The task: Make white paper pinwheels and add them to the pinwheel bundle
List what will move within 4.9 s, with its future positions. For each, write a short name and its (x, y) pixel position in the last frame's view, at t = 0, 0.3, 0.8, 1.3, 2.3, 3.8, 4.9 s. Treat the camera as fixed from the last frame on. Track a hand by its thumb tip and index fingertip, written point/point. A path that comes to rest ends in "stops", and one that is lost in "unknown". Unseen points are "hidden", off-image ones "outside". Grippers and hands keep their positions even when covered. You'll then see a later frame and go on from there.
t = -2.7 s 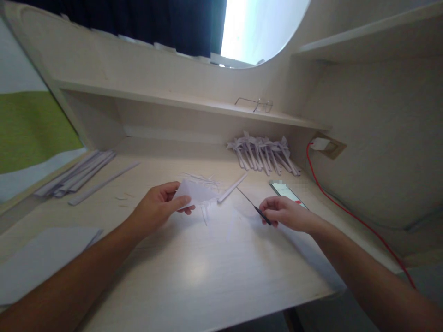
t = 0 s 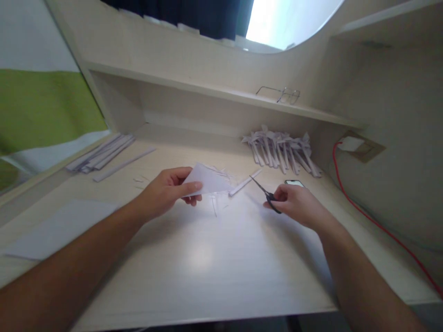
creased white paper square: (206, 181) (212, 189) (228, 230) (238, 304) (227, 272) (211, 188) (201, 165)
black-handled scissors: (267, 194) (268, 212) (272, 220) (278, 233) (278, 233) (271, 213) (239, 214)
left hand: (207, 186)/(202, 193) (213, 207)/(213, 197) (222, 246)/(225, 218) (216, 310)/(225, 305) (213, 284)/(209, 284) (214, 184)/(212, 182) (203, 166)/(202, 168)
right hand: (265, 204)/(275, 204) (275, 223)/(279, 220) (247, 247)/(245, 222) (263, 310)/(255, 304) (240, 270)/(239, 264) (278, 220)/(279, 223) (228, 232)/(240, 227)

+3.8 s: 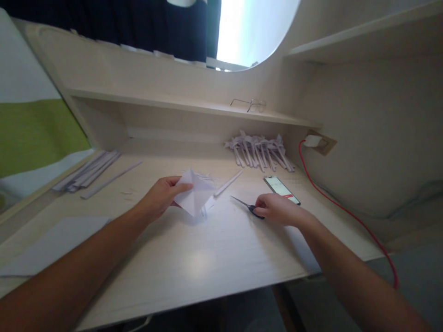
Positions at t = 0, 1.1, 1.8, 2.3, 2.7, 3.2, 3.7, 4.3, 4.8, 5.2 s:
creased white paper square: (195, 192) (182, 172) (180, 172) (183, 173) (185, 174) (187, 175) (187, 174) (191, 177) stops
black-handled scissors: (250, 207) (219, 210) stops
left hand: (196, 187)/(195, 186) (183, 173)/(183, 175) (181, 171)/(180, 174) (185, 173)/(183, 176) (187, 174)/(185, 178) (185, 178)/(177, 193) (184, 178)/(177, 192) (188, 182)/(179, 196) stops
right hand: (257, 212)/(258, 215) (210, 224)/(222, 221) (211, 224)/(224, 222) (209, 228)/(224, 224) (208, 227)/(224, 225) (209, 226)/(224, 225) stops

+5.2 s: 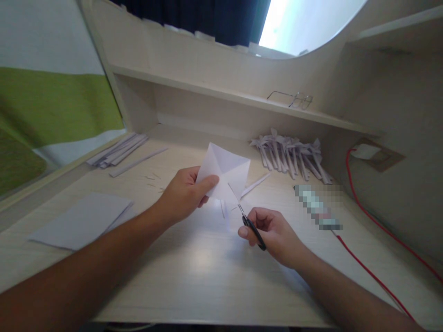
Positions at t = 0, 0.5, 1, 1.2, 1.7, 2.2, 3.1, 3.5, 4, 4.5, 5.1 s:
creased white paper square: (224, 173) (225, 174) (222, 168) (213, 162) (232, 199) (221, 169) (228, 174) (229, 174) (220, 165) (237, 221) (235, 191)
black-handled scissors: (246, 218) (246, 217) (243, 221) (243, 227) (274, 194) (245, 219) (247, 215) (247, 214) (242, 224) (267, 202) (268, 195)
left hand: (220, 178)/(209, 193) (220, 179)/(210, 193) (218, 172)/(211, 182) (210, 165)/(205, 169) (230, 197)/(224, 201) (217, 171)/(209, 186) (224, 176)/(215, 194) (224, 177)/(213, 195) (215, 168)/(206, 182) (236, 216)/(226, 220) (231, 194)/(220, 205)
right hand: (235, 230)/(250, 233) (235, 231)/(251, 235) (232, 236)/(247, 237) (235, 246)/(251, 241) (253, 202)/(261, 201) (235, 235)/(248, 233) (236, 229)/(249, 231) (236, 230)/(249, 232) (233, 247)/(247, 238) (249, 216)/(258, 213) (249, 205)/(253, 207)

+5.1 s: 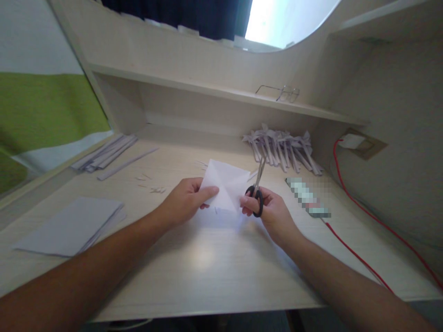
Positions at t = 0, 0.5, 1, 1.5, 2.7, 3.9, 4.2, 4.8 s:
creased white paper square: (224, 186) (204, 166) (207, 166) (208, 167) (212, 171) (213, 173) (207, 164) (213, 180)
black-handled scissors: (257, 188) (234, 212) (234, 212) (234, 212) (235, 211) (236, 211) (234, 215) (260, 188)
left hand: (220, 190)/(210, 201) (201, 170)/(191, 182) (202, 171)/(193, 183) (203, 172)/(193, 184) (209, 177)/(198, 189) (210, 178)/(199, 191) (202, 167)/(195, 180) (210, 180)/(204, 189)
right hand: (239, 199)/(244, 201) (224, 231)/(236, 227) (224, 228)/(237, 229) (224, 227)/(239, 230) (224, 224)/(240, 229) (225, 223)/(242, 228) (223, 230)/(239, 232) (240, 199)/(248, 198)

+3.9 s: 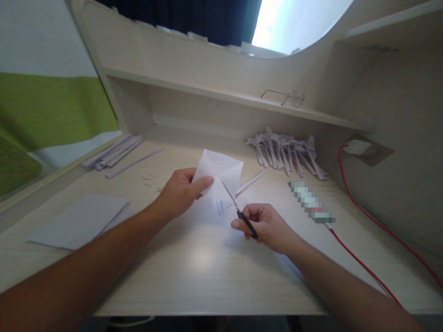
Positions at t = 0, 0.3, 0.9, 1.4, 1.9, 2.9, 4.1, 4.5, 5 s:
creased white paper square: (218, 174) (213, 165) (218, 181) (226, 202) (232, 192) (204, 159) (213, 167) (214, 167) (219, 172)
black-handled scissors: (240, 213) (237, 216) (264, 191) (263, 193) (270, 193) (241, 212) stops
left hand: (215, 179)/(204, 192) (208, 168)/(201, 181) (215, 182)/(209, 190) (226, 192)/(223, 198) (229, 197)/(219, 209) (201, 166)/(197, 176) (210, 173)/(201, 186) (210, 173)/(202, 185) (216, 178)/(206, 190)
right hand: (229, 224)/(245, 230) (227, 231)/(242, 234) (244, 201)/(252, 200) (243, 206)/(249, 206) (246, 204)/(253, 203) (229, 223)/(239, 233) (229, 226)/(243, 234) stops

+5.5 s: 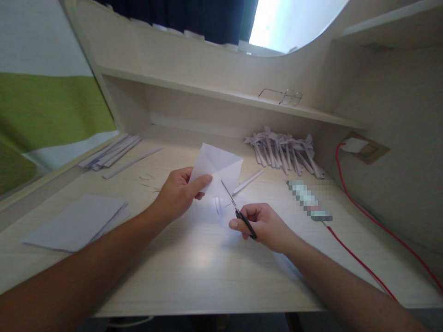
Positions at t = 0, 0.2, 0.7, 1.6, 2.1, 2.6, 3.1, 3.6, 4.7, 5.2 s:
creased white paper square: (216, 172) (217, 172) (217, 172) (203, 156) (226, 213) (228, 183) (210, 164) (215, 166) stops
black-handled scissors: (238, 212) (239, 212) (239, 212) (237, 216) (256, 197) (260, 189) (241, 208) stops
left hand: (214, 178)/(204, 190) (214, 179)/(204, 191) (215, 179)/(205, 190) (198, 161)/(194, 169) (226, 207)/(219, 211) (221, 189)/(213, 202) (206, 169)/(197, 184) (209, 172)/(200, 186) stops
right hand: (226, 225)/(243, 233) (227, 225)/(243, 232) (226, 223)/(242, 232) (226, 231)/(242, 234) (237, 209)/(244, 210) (242, 198)/(245, 203) (230, 219)/(238, 228) (228, 222)/(241, 231) (228, 222)/(243, 234) (228, 222)/(244, 235)

